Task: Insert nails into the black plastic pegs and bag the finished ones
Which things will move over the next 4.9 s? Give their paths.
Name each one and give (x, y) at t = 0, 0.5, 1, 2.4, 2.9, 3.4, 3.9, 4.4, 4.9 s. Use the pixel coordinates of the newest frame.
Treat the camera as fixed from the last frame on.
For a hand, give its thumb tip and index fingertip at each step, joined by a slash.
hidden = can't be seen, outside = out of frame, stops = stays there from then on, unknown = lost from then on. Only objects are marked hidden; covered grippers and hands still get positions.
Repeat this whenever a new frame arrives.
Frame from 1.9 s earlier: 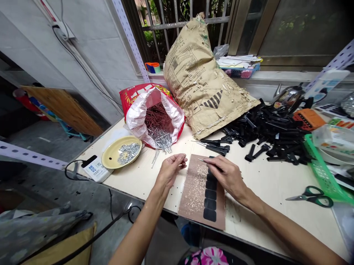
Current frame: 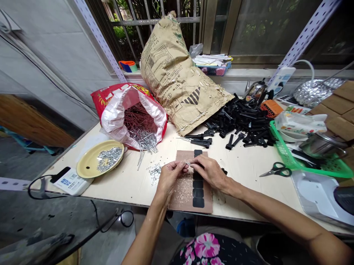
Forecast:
black plastic peg with nail: (221, 171) (229, 157) (231, 151) (260, 182) stops
black plastic peg with nail: hidden hidden hidden (196, 139) (200, 142) (199, 156) (207, 155) (212, 156) (213, 161)
left hand: (186, 163)/(187, 164) (187, 178)/(187, 166) (187, 178)/(187, 166) (146, 169)/(147, 165) (151, 161)/(153, 162) (164, 156)/(165, 156) (170, 157)/(170, 157) (174, 159)/(175, 159) (177, 160)/(177, 160)
right hand: (194, 166)/(191, 165) (203, 164)/(204, 168) (202, 168)/(200, 167) (187, 137)/(186, 139) (182, 144)/(179, 143) (174, 159)/(168, 157) (180, 158)/(178, 158) (184, 159)/(184, 160) (185, 161)/(185, 161)

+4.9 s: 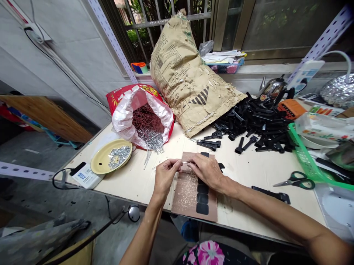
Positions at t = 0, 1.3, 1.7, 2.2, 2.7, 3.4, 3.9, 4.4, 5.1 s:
black plastic peg with nail: (219, 166) (238, 159) (239, 178) (253, 172) stops
black plastic peg with nail: hidden hidden hidden hidden (211, 142) (218, 163) (222, 163) (221, 167) (234, 163)
left hand: (182, 162)/(182, 162) (191, 180)/(190, 166) (192, 180)/(191, 166) (188, 181)/(189, 167) (157, 164)/(159, 162) (178, 159)/(178, 159) (181, 161)/(181, 160) (183, 164)/(184, 165) (187, 167)/(187, 160)
right hand: (190, 164)/(190, 164) (211, 165)/(210, 170) (207, 182)/(207, 183) (217, 146)/(216, 148) (205, 135)/(203, 135) (189, 161)/(182, 158) (192, 162)/(189, 162) (191, 165)/(192, 165) (207, 159)/(206, 160)

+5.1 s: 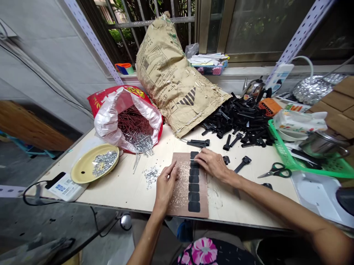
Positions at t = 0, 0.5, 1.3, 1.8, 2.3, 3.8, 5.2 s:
black plastic peg with nail: (223, 160) (222, 171) (225, 175) (233, 174) (242, 172) stops
black plastic peg with nail: hidden hidden hidden hidden (198, 140) (213, 161) (216, 168)
left hand: (177, 168)/(177, 161) (178, 172)/(179, 164) (178, 171)/(178, 163) (177, 174)/(179, 166) (150, 170)/(152, 166) (173, 162)/(174, 161) (179, 167)/(180, 168)
right hand: (196, 159)/(196, 159) (201, 176)/(201, 181) (200, 183)/(201, 184) (210, 154)/(211, 157) (190, 139)/(192, 142) (182, 162)/(184, 165) (186, 167)/(187, 169)

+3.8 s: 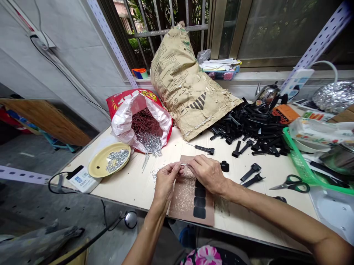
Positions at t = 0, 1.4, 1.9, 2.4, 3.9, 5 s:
black plastic peg with nail: (221, 166) (223, 174) (232, 173) (233, 161) (261, 182) (261, 182)
black plastic peg with nail: (205, 149) (205, 149) (205, 149) (205, 149) (205, 146) (225, 171)
left hand: (181, 165)/(182, 164) (186, 169)/(188, 171) (184, 173)/(185, 167) (183, 172)/(183, 166) (164, 168)/(163, 170) (184, 165)/(182, 164)
right hand: (190, 165)/(192, 168) (193, 171)/(194, 172) (208, 177)/(209, 181) (207, 174)/(210, 178) (200, 146)/(198, 146) (194, 167)/(189, 164)

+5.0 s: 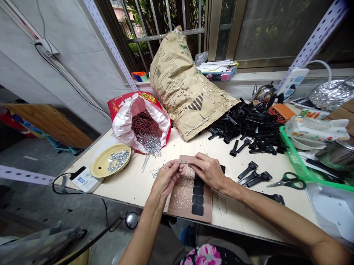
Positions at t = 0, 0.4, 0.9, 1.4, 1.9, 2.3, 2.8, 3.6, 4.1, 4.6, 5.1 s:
black plastic peg with nail: (220, 169) (217, 174) (219, 173) (220, 173) (220, 175) (218, 176) (215, 178) (227, 177) (229, 179) (230, 181) (261, 187)
left hand: (181, 163)/(180, 163) (182, 163)/(181, 164) (183, 162)/(184, 164) (185, 165)/(187, 168) (186, 167)/(188, 167) (186, 167)/(187, 171) (186, 167)/(187, 171) (185, 174)/(187, 169) (185, 173)/(187, 168) (184, 174)/(187, 168) (148, 167)/(150, 166)
right hand: (191, 165)/(187, 163) (191, 167)/(186, 164) (192, 168)/(188, 166) (193, 168)/(191, 167) (192, 169)/(191, 169) (191, 171)/(191, 171) (191, 169)/(192, 174) (204, 179)/(206, 184) unknown

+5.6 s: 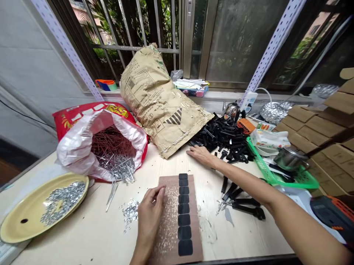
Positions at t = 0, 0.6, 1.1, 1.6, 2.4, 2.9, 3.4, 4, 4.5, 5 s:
bunch of black plastic pegs: hidden (166, 170) (161, 167) (173, 170) (183, 171) (184, 172) (177, 179) (166, 183) (81, 227) (97, 216)
left hand: (165, 190)/(164, 187) (172, 166)/(171, 168) (170, 162)/(171, 161) (181, 166)/(181, 162) (197, 172)/(193, 169) (197, 170)/(194, 164) (190, 177)/(184, 173) (175, 184)/(171, 178) (106, 213)/(102, 209) (115, 210)/(115, 205)
right hand: (194, 153)/(192, 155) (186, 161)/(180, 160) (183, 159)/(180, 159) (186, 168)/(182, 168) (209, 157)/(206, 157) (215, 163)/(214, 155) (214, 154)/(209, 154) (178, 178)/(172, 178) (132, 180)/(131, 183) (139, 162)/(139, 163)

